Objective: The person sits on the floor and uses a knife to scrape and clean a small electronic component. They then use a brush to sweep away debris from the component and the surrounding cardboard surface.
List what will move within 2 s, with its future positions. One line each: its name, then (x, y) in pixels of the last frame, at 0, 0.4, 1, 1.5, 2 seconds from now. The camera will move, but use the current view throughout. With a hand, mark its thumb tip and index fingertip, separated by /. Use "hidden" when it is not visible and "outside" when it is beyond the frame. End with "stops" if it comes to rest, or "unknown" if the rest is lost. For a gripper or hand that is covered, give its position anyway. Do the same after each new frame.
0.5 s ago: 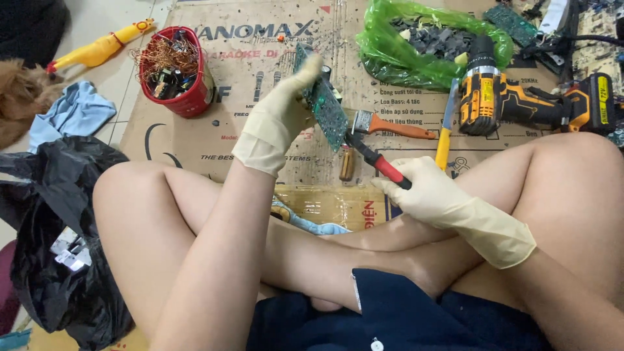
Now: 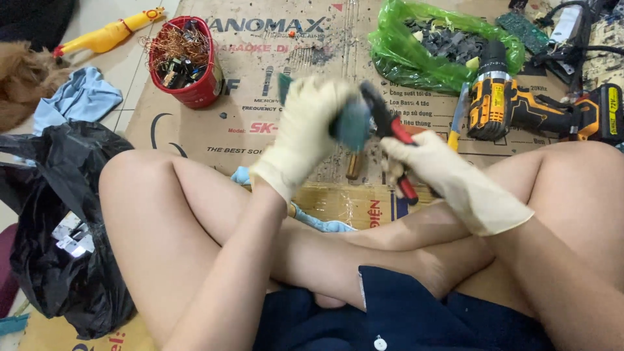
green circuit board: (333, 115) (321, 152) (324, 158) stops
red and black pliers: (390, 132) (393, 123) (366, 152) (386, 126) (386, 126)
yellow-handled knife: (455, 129) (455, 129) (455, 129) (451, 124) (424, 91)
small dark electronic component: hidden hidden (325, 101) (332, 127) (351, 132)
left hand: (339, 123)/(354, 95) (311, 149)/(339, 123) (316, 81)/(323, 77) (330, 126)/(338, 116) (347, 132)/(352, 135)
right hand: (383, 140)/(391, 165) (376, 131)/(383, 162) (376, 165)/(371, 181) (441, 118)/(457, 125) (414, 105)/(415, 104)

